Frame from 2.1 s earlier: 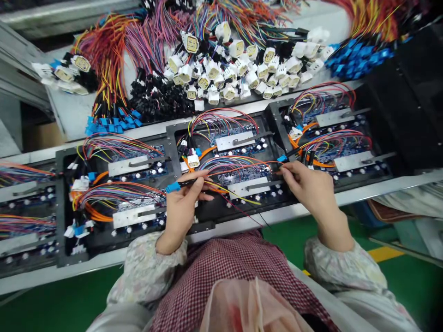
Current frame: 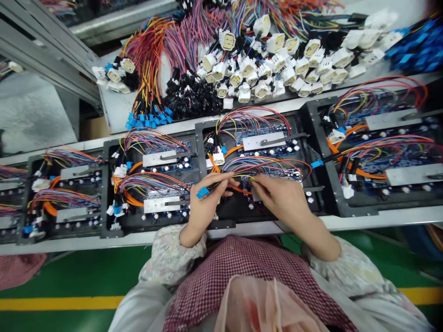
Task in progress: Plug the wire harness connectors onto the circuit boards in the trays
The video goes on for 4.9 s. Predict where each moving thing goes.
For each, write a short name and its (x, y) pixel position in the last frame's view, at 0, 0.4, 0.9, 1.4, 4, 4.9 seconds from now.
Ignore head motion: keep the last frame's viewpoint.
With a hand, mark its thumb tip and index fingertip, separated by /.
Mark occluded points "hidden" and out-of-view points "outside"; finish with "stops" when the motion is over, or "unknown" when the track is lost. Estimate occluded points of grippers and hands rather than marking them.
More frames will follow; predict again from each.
wire harness with blue connector: (218, 185) (218, 184) (212, 180) (233, 186) hidden (193, 203)
black tray with two wired circuit boards: (388, 148) (388, 148) (388, 148) (388, 148) (285, 175) hidden
left hand: (229, 182)/(234, 176) (229, 181)/(233, 175) (225, 178)/(227, 178) (228, 195)/(237, 185) (143, 239)/(146, 213) (195, 208)/(194, 197)
right hand: (255, 183)/(252, 183) (250, 180)/(248, 182) (290, 195)/(297, 205) (326, 176)/(314, 172) (256, 232)/(253, 226) (209, 190)/(206, 195)

